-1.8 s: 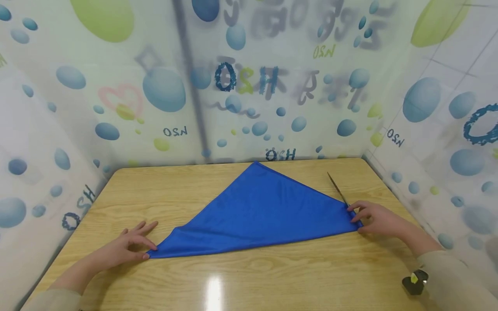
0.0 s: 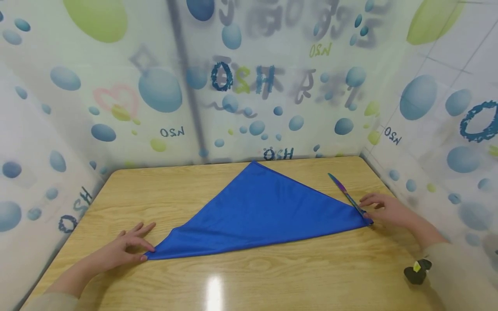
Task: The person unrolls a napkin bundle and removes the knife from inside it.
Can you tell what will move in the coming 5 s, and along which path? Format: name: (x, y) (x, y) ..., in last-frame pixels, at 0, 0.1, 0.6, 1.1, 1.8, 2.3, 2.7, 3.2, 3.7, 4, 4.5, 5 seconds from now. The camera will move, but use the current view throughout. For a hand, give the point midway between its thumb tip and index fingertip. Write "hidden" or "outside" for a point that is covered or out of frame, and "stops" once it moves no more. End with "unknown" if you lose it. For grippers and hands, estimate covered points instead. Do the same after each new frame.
iridescent table knife: (349, 197) (348, 197) (348, 197) (344, 198) (343, 198) (343, 198) (343, 197) (348, 184) (349, 179) (347, 182) stops
right hand: (357, 211) (356, 206) (348, 198) (344, 199) (342, 204) (342, 205) (341, 206) (343, 190) (343, 183) (342, 187) stops

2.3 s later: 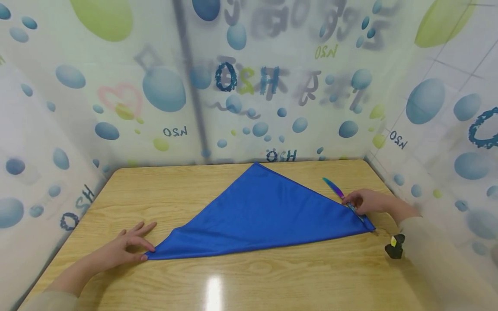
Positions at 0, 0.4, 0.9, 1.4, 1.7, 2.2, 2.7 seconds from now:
iridescent table knife: (346, 201) (347, 201) (352, 188) (353, 182) (351, 186) stops
right hand: (345, 209) (344, 210) (347, 193) (347, 186) (345, 191) stops

